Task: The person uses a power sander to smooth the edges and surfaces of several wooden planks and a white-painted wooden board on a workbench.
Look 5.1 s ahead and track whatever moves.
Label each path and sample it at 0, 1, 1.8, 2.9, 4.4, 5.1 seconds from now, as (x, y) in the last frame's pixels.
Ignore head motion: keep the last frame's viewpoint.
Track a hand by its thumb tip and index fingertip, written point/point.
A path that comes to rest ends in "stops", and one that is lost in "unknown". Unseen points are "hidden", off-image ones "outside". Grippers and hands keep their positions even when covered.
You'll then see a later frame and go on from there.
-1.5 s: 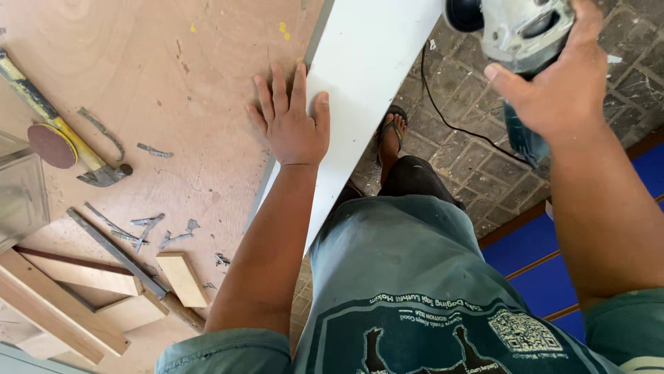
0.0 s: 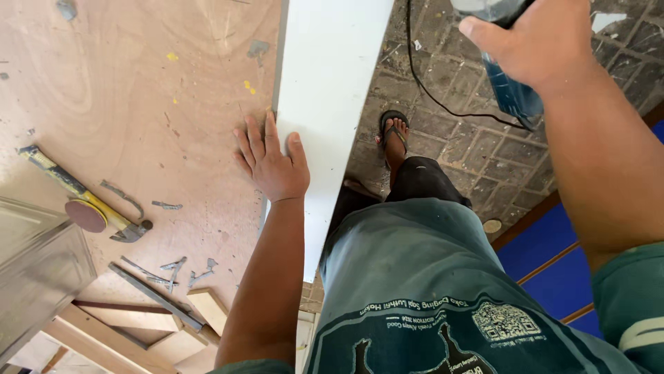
angle grinder sander: (503, 36) (413, 158) (460, 24) (471, 45) stops
white board with gray edges: (324, 99) (319, 122) (327, 107) (330, 97) stops
left hand: (291, 132)/(268, 115) (290, 117)/(267, 99) (305, 18)/(278, 0) (304, 13)/outside (300, 19)/(275, 3) (300, 19)/(274, 1)
right hand: (473, 27)/outside (415, 185)/(434, 121) (456, 72)/outside (479, 24)/(472, 10) (472, 9)/(472, 4) (475, 10)/(470, 7)

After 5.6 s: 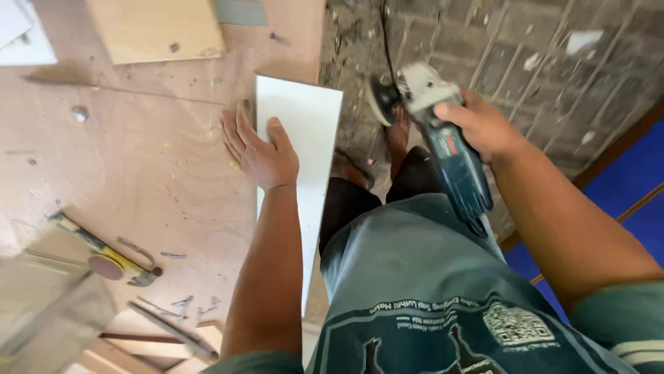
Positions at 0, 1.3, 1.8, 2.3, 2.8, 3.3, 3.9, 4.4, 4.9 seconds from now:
angle grinder sander: (440, 130) (573, 168) (506, 256) (401, 251) (385, 250) (385, 239) (381, 249) (390, 228) (399, 208)
white board with gray edges: (296, 182) (205, 210) (198, 195) (208, 205) (230, 207) (238, 207) (239, 205) (233, 206) (229, 206)
left hand: (274, 122)/(240, 108) (180, 249)/(189, 232) (169, 225)/(174, 217) (271, 196)/(220, 179) (280, 204)/(233, 182) (279, 205)/(235, 181) (279, 203)/(237, 180) (280, 203)/(233, 181) (280, 201)/(230, 181)
right hand: (433, 107)/(453, 90) (597, 155)/(553, 147) (517, 259)/(530, 227) (400, 277)/(422, 234) (391, 270)/(400, 234) (388, 261)/(402, 224) (390, 271)/(395, 232) (392, 252)/(407, 215) (393, 225)/(413, 191)

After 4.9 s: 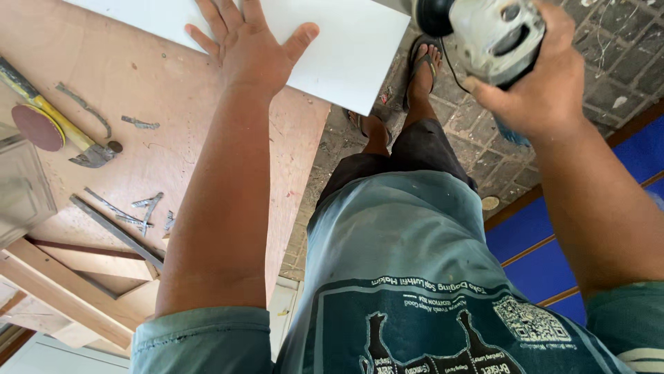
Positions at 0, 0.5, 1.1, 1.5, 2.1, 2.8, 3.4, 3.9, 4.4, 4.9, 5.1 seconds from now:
angle grinder sander: (496, 44) (430, 138) (466, 78) (513, 25) (498, 55) (499, 31) (494, 43) (501, 22) (607, 33) outside outside
white board with gray edges: (233, 19) (228, 14) outside outside outside outside outside outside outside outside (183, 12)
left hand: (312, 25)/outside (312, 24)/outside (311, 25)/outside (309, 28)/outside (308, 32)/outside (308, 37)/outside (311, 34)/outside (307, 35)/outside (339, 93)/(322, 95) (303, 95)/(321, 95) (252, 98)/(274, 106)
right hand: (472, 81)/(535, 3) (431, 171)/(459, 106) (454, 117)/(505, 50) (487, 61)/outside (496, 55)/(518, 2) (494, 33)/outside (490, 48)/outside (495, 23)/outside (614, 13)/outside outside outside

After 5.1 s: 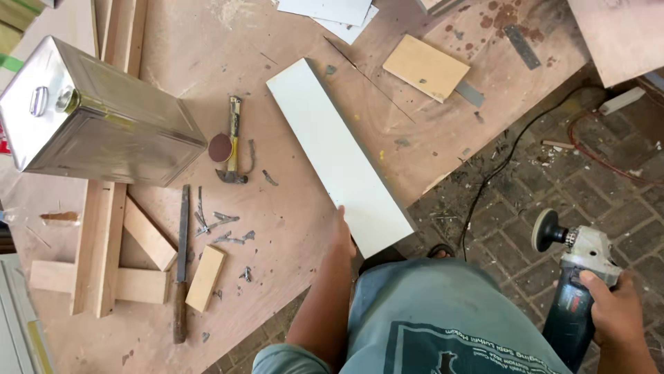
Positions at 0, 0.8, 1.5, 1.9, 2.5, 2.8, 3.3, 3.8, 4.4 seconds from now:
angle grinder sander: (577, 283) (566, 349) (491, 302) (483, 284) (488, 279) (483, 283) (483, 285) (486, 280) (485, 293)
white board with gray edges: (338, 158) (383, 208) (380, 209) (386, 210) (388, 210) (392, 210) (395, 212) (396, 211) (388, 212)
left hand: (341, 207)/(343, 219) (307, 201)/(305, 194) (340, 213)/(337, 187) (381, 216)/(378, 184) (381, 216)/(378, 184) (384, 212)/(380, 184) (385, 212)/(380, 184) (387, 213)/(381, 184) (381, 217)/(377, 184)
right hand: (584, 273)/(595, 267) (589, 347)/(589, 347) (507, 294)/(517, 308) (499, 281)/(506, 290) (498, 269)/(508, 276) (496, 271)/(520, 292) (497, 273)/(517, 292) (498, 270)/(508, 273) (495, 283)/(503, 289)

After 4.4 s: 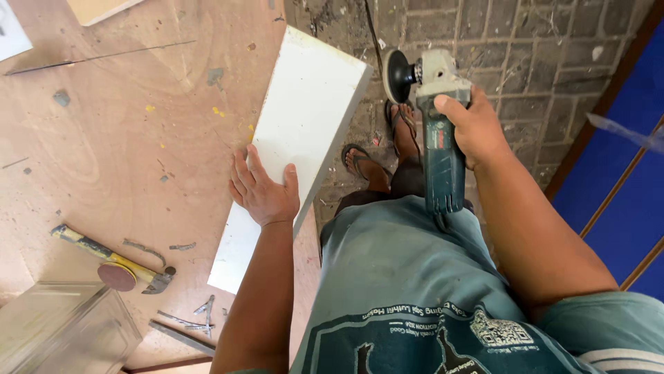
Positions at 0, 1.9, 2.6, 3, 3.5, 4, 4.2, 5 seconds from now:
angle grinder sander: (440, 123) (529, 95) (423, 160) (404, 169) (401, 163) (398, 172) (397, 171) (390, 105)
white board with gray edges: (290, 156) (212, 168) (193, 181) (199, 187) (207, 185) stops
left hand: (292, 167)/(250, 148) (227, 183)/(229, 196) (288, 175)/(220, 154) stops
right hand: (438, 105)/(450, 95) (532, 25)/(512, 24) (427, 194)/(438, 135) (418, 199)/(417, 142) (415, 193)/(411, 136) (414, 201)/(408, 143) (413, 198)/(408, 141) (397, 138)/(407, 78)

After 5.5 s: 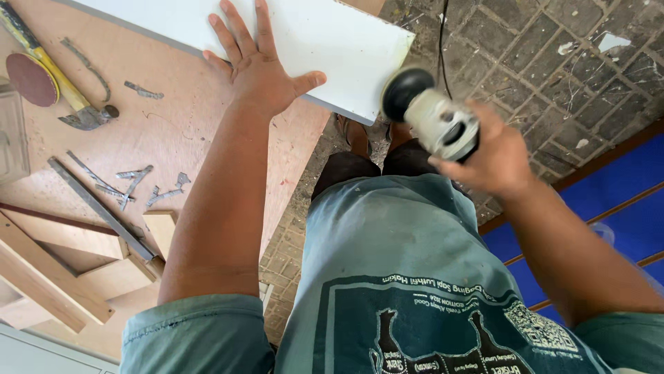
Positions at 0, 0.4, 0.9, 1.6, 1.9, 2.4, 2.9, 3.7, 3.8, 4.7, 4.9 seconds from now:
angle grinder sander: (441, 125) (433, 130) (471, 72) (443, 113) (460, 82) (499, 76) (477, 92) (468, 94) (468, 92) (483, 101) (520, 130)
white board with gray edges: (233, 23) (234, 19) (222, 18) (221, 14) (220, 14) outside stops
left hand: (322, 77)/outside (320, 75)/(255, 1) (320, 77)/(254, 0) (321, 79)/(252, 0) (320, 80)/(252, 1) (317, 83)/(252, 0) (315, 84)/(250, 3) (314, 84)/(249, 2) (312, 84)/(248, 1) (313, 78)/outside (347, 68)/outside
right hand: (437, 160)/(472, 102) (430, 165)/(457, 109) (457, 113)/(500, 55) (442, 153)/(472, 90) (453, 124)/(494, 62) (494, 68)/(512, 37) (482, 74)/(478, 58) (479, 71)/(499, 58) (481, 69)/(490, 56) (493, 72)/(506, 63) (537, 100)/(559, 92)

